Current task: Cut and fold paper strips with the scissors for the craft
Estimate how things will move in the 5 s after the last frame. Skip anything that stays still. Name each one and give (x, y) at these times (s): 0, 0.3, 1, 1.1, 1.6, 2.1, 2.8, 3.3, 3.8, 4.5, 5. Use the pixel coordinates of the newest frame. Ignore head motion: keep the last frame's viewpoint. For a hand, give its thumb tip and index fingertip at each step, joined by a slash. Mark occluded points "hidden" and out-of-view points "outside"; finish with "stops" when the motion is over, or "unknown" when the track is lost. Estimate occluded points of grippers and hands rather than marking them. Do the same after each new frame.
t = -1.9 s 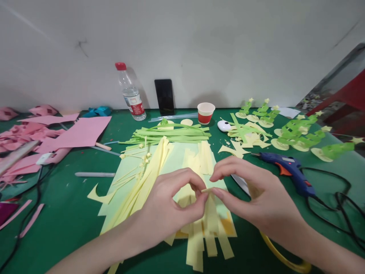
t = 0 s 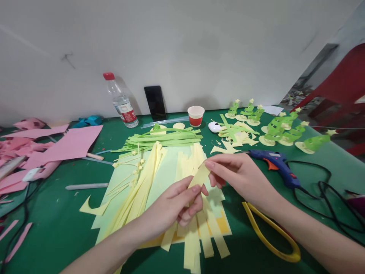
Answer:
scissors with red and yellow handles: (251, 209) (251, 209) (251, 209) (251, 209) (253, 199) (270, 182) (230, 200) (232, 200) (227, 213) (227, 213) (243, 193)
pale yellow paper strip: (200, 177) (202, 181) (206, 186) (207, 183) (193, 182) (175, 159) (163, 151) (182, 167) (173, 182) (173, 186) (171, 185)
left hand: (204, 185)/(204, 201) (204, 187)/(211, 204) (211, 193)/(213, 213) (211, 194)/(211, 215) (188, 185)/(184, 204) (178, 162)/(182, 179) (167, 155)/(171, 167) (180, 180)/(190, 186) (186, 182)/(178, 200) (184, 183)/(191, 203) (186, 177)/(187, 196)
right hand: (205, 163)/(207, 179) (204, 165)/(207, 177) (207, 165)/(202, 179) (209, 160)/(204, 169) (260, 211)/(250, 193) (267, 198)/(257, 186) (239, 243)/outside (224, 218)/(215, 259) (223, 230)/(209, 238) (221, 219)/(206, 241) (229, 194)/(234, 195)

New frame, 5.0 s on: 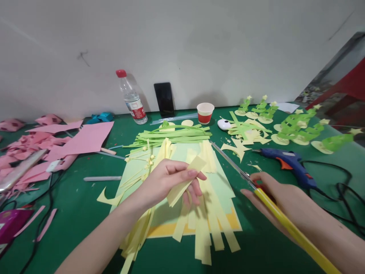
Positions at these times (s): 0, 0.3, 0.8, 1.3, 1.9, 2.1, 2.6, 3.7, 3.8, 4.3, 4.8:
scissors with red and yellow handles: (257, 190) (268, 196) (273, 204) stops
pale yellow paper strip: (187, 179) (189, 182) (198, 186) (210, 160) hidden hidden hidden hidden hidden hidden hidden
pale yellow paper strip: hidden hidden hidden (193, 181) (193, 181) (195, 173) (216, 163) (228, 163) (224, 155) (222, 159) (227, 163)
left hand: (202, 172)/(202, 190) (203, 164)/(206, 172) (212, 175)/(217, 188) (208, 213)/(207, 238) (193, 188)/(186, 195) (192, 174)/(190, 175) (201, 185)/(210, 185) (202, 179)/(207, 185) (201, 175)/(207, 191) (205, 179)/(204, 191) (206, 185)/(212, 191)
right hand: (241, 191)/(246, 192) (273, 203)/(271, 192) (207, 167)/(205, 170) (206, 145)/(208, 146) (198, 161)/(198, 157) (196, 159)/(198, 158) (214, 156)/(216, 153) (221, 156)/(221, 154) stops

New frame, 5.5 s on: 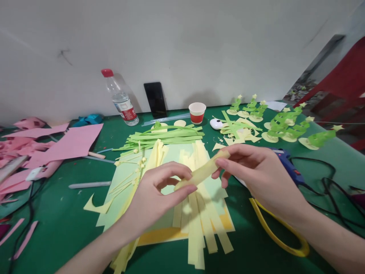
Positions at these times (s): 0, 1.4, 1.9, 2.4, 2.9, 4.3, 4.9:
pale yellow paper strip: (204, 172) (205, 178) (201, 180) (203, 169) (210, 203) (206, 210) (201, 201)
left hand: (194, 184)/(193, 181) (191, 184)/(198, 196) (187, 185)/(191, 198) (177, 172)/(182, 180) (196, 198)/(208, 214) (195, 194)/(181, 215) (196, 194)/(188, 208)
right hand: (211, 164)/(213, 169) (212, 173)/(218, 177) (210, 186)/(219, 187) (222, 177)/(233, 177) (204, 210)/(207, 218) (203, 219)/(204, 243) (198, 202)/(204, 221)

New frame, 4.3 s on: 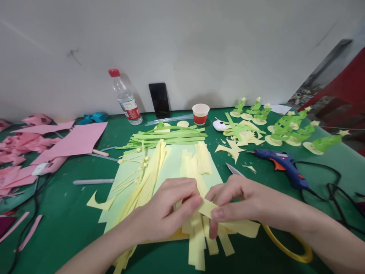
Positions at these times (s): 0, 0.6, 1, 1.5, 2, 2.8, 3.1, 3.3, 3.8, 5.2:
pale yellow paper strip: (210, 209) (204, 201) (208, 188) (205, 194) (203, 195) (201, 191) (201, 192) (201, 195) (204, 192) (203, 185)
left hand: (199, 194)/(184, 214) (200, 194)/(191, 207) (197, 174)/(207, 168) (209, 190)/(211, 213) (211, 189)/(222, 204) (197, 184)/(202, 187) (197, 188)/(200, 194) (195, 184)/(198, 193) (196, 189)/(204, 190) (213, 190)/(218, 208)
right hand: (206, 218)/(207, 242) (202, 202)/(207, 221) (202, 181)/(214, 201) (202, 169)/(201, 173) (205, 165)/(209, 171) (205, 182)/(204, 193) (206, 185)/(205, 195) (207, 185)/(206, 198) (214, 181)/(211, 189) (214, 174)/(213, 182)

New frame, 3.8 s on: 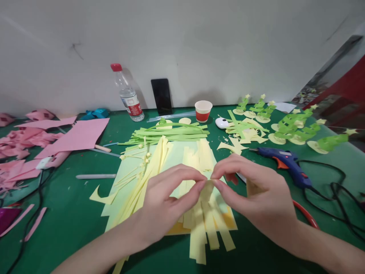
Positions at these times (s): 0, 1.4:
left hand: (200, 184)/(208, 185) (216, 186)/(221, 204)

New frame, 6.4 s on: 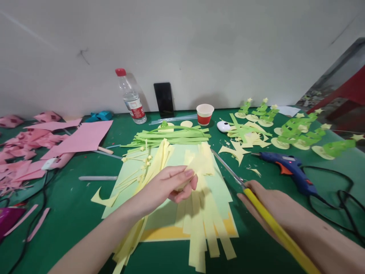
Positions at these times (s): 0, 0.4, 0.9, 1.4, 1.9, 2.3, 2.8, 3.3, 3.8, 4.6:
pale yellow paper strip: (187, 178) (187, 176) (213, 187) (207, 158) hidden hidden hidden hidden (207, 159) (207, 159)
pale yellow paper strip: hidden hidden hidden (190, 174) (190, 174) (191, 172) (202, 175) (213, 180) (210, 180) (216, 184)
left hand: (196, 170)/(191, 194) (195, 167)/(195, 187) (214, 188)/(218, 212) (196, 186)/(194, 202) (183, 173)/(180, 189) (181, 174)/(186, 175) (202, 185)/(202, 194) (206, 191)/(207, 203) (208, 193)/(200, 200) (203, 190)/(208, 203)

